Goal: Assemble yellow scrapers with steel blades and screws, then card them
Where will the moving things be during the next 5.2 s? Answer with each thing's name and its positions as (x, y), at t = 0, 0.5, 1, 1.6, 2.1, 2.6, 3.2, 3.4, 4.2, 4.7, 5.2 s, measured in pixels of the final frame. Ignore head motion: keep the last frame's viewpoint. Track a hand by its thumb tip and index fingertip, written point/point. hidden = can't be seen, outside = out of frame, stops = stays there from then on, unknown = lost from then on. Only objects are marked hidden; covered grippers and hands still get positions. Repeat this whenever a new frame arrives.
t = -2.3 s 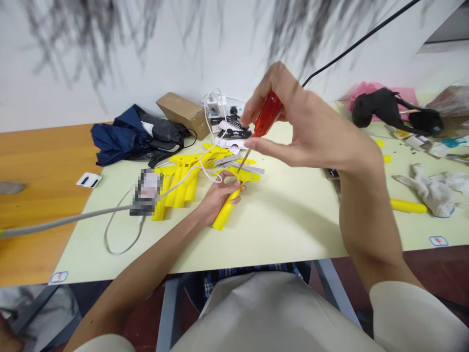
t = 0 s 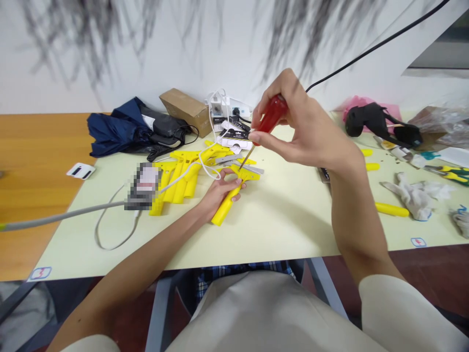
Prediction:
red-handled screwdriver: (262, 129) (255, 131) (254, 129) (266, 135) (398, 272) (312, 223) (281, 200) (268, 194) stops
yellow scraper: (229, 199) (228, 198) (228, 199) (230, 200) (229, 200) (234, 214) (231, 196) (230, 195) (224, 203) (221, 213) (221, 213)
crumpled white tissue: hidden hidden hidden hidden (275, 108) (275, 108) (275, 108) (275, 108) (288, 123) (269, 225) (260, 234)
left hand: (244, 182)/(233, 174) (245, 186)/(232, 172) (243, 183)/(232, 173) (245, 185)/(234, 173) (243, 181)/(225, 167) (248, 200)/(228, 171) (242, 172)/(227, 164) (241, 170)/(229, 168) (231, 202)/(223, 182) (261, 247)/(249, 222) (235, 239)/(237, 235)
right hand: (250, 150)/(263, 118) (241, 152)/(248, 110) (237, 164)/(256, 108) (227, 152)/(264, 118) (309, 245)/(400, 279) (310, 233)/(303, 230) (286, 217)/(279, 197) (291, 134)/(288, 131) (295, 122)/(300, 120) (273, 217)/(279, 217) (263, 229)/(261, 222)

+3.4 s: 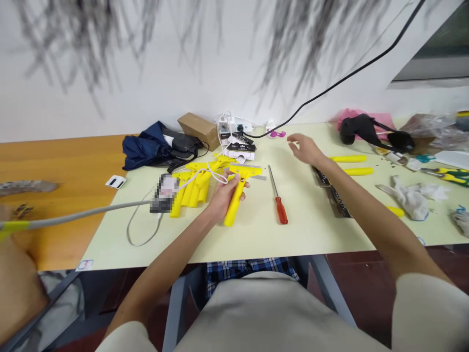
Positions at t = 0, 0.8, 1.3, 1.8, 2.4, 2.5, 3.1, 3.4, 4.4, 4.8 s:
yellow scraper: (236, 198) (231, 207) (229, 214) (229, 214) (229, 214) (229, 214) (229, 214) (229, 214) (229, 213) (237, 213)
crumpled white tissue: (270, 125) (285, 136) (267, 220) (260, 228) (244, 235) (240, 235) (243, 230) (240, 218) (289, 137) (285, 137)
left hand: (245, 176)/(235, 175) (238, 205)/(230, 188) (263, 240)/(252, 219) (241, 234)/(243, 231) (240, 232)/(242, 236) (235, 231)/(238, 234) (235, 227)/(236, 225) (232, 225)/(234, 219) (235, 217)/(228, 202) (237, 218)/(238, 202)
right hand: (288, 145)/(286, 142) (292, 134)/(296, 132) (273, 215)/(278, 216) (264, 224)/(263, 219) (257, 236)/(253, 231) (259, 239)/(254, 233) (258, 236)/(255, 220) (258, 238)/(251, 214) (292, 157)/(296, 141) (284, 227)/(310, 250)

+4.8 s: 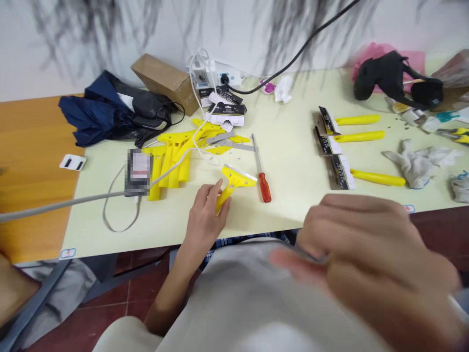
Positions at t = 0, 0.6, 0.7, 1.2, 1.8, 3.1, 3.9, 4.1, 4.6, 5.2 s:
yellow scraper: (226, 193) (250, 197) (255, 203) (298, 218) (337, 226) (290, 274) (243, 236) (250, 243) (259, 273) (235, 248)
black and white packaging card: (226, 114) (226, 114) (226, 114) (226, 114) (230, 111) (253, 225) (241, 224) (254, 242) (279, 258) (234, 241)
left hand: (226, 198)/(225, 181) (254, 204)/(253, 190) (259, 204)/(262, 187) (247, 202)/(253, 195) (235, 116)/(231, 108) (235, 238)/(246, 235) (238, 245)/(240, 220) (242, 253)/(246, 227) (247, 271)/(246, 226) (240, 242)/(240, 256)

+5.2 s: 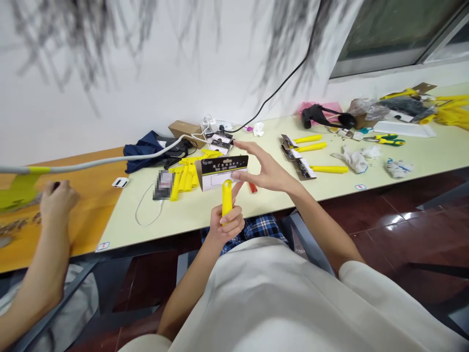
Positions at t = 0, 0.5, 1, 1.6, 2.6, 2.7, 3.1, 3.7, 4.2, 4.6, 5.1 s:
yellow scraper: (227, 194) (259, 202) (329, 169) (328, 170) (319, 158) stops
black and white packaging card: (224, 171) (257, 177) (310, 169) (302, 172) (300, 157) stops
yellow scraper: (198, 163) (198, 163) (198, 163) (198, 163) (202, 144) (205, 145) (216, 148) (227, 165) (223, 172) (222, 174) (225, 178)
steel scraper blade: hidden hidden hidden hidden hidden hidden hidden hidden (231, 155) (237, 138) (242, 155)
yellow blade clamp plate: hidden hidden hidden hidden hidden hidden hidden hidden hidden (235, 146) (237, 157)
left hand: (233, 203)/(233, 209) (263, 208)/(274, 206) (265, 233)/(260, 232) (220, 186)/(221, 184) (201, 151)/(202, 145) unknown
right hand: (233, 176)/(229, 146) (262, 177)/(264, 175) (308, 168)/(311, 158) (302, 163)/(299, 160) (222, 161)/(219, 156) (222, 162)/(220, 158) (229, 154)/(225, 154) (229, 154)/(231, 152) (229, 161)/(232, 158) (230, 139)/(239, 146) (235, 160)/(247, 163)

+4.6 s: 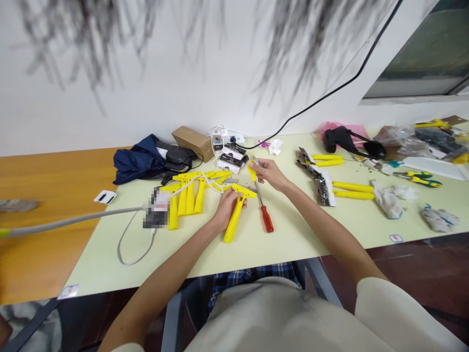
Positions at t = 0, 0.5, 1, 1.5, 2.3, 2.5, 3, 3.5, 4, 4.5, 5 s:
yellow scraper: (235, 212) (240, 219) stops
steel scraper blade: (256, 163) (260, 186) (259, 190) (257, 189) (257, 194) (257, 195) (257, 194) (257, 195) (252, 193) stops
yellow blade clamp plate: (252, 173) (253, 187) (249, 187) hidden hidden hidden hidden hidden hidden hidden hidden
left hand: (244, 194)/(240, 192) (252, 201)/(246, 194) (252, 198)/(251, 196) (252, 198)/(253, 197) (248, 194)/(245, 196) (249, 195)/(246, 196) (248, 195)/(247, 195) (249, 197)/(249, 196) (250, 197)/(250, 197) (249, 196)/(249, 195) (248, 195)/(246, 197)
right hand: (247, 165)/(256, 171) (251, 193)/(265, 195) (251, 198)/(257, 200) (250, 200)/(261, 199) (253, 190)/(255, 192) (251, 191)/(255, 193) (252, 189)/(256, 194) (249, 192)/(250, 195) (248, 195)/(246, 199) (249, 192)/(245, 194) (249, 193)/(245, 190)

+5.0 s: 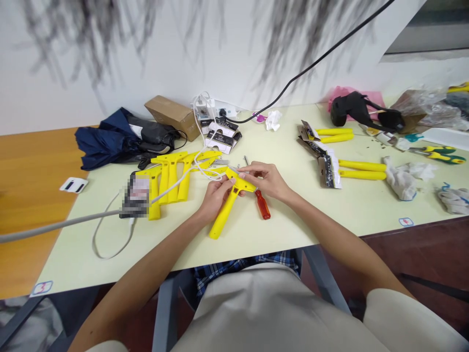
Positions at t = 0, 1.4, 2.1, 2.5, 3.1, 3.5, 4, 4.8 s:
yellow scraper: (227, 206) (227, 206) (227, 207) (211, 187) (220, 190) (222, 193) (226, 199) (225, 201)
left hand: (238, 178)/(238, 180) (239, 182)/(240, 180) (239, 180)/(240, 178) (212, 159)/(205, 164) (221, 165)/(219, 169) (225, 168)/(226, 171) (232, 173)/(231, 171) (232, 174)/(230, 174)
right hand: (240, 176)/(236, 172) (241, 176)/(235, 175) (239, 174)/(235, 173) (243, 162)/(241, 160) (240, 162)/(238, 165) (231, 153)/(230, 156) (224, 167)/(218, 175) (224, 170)/(222, 171)

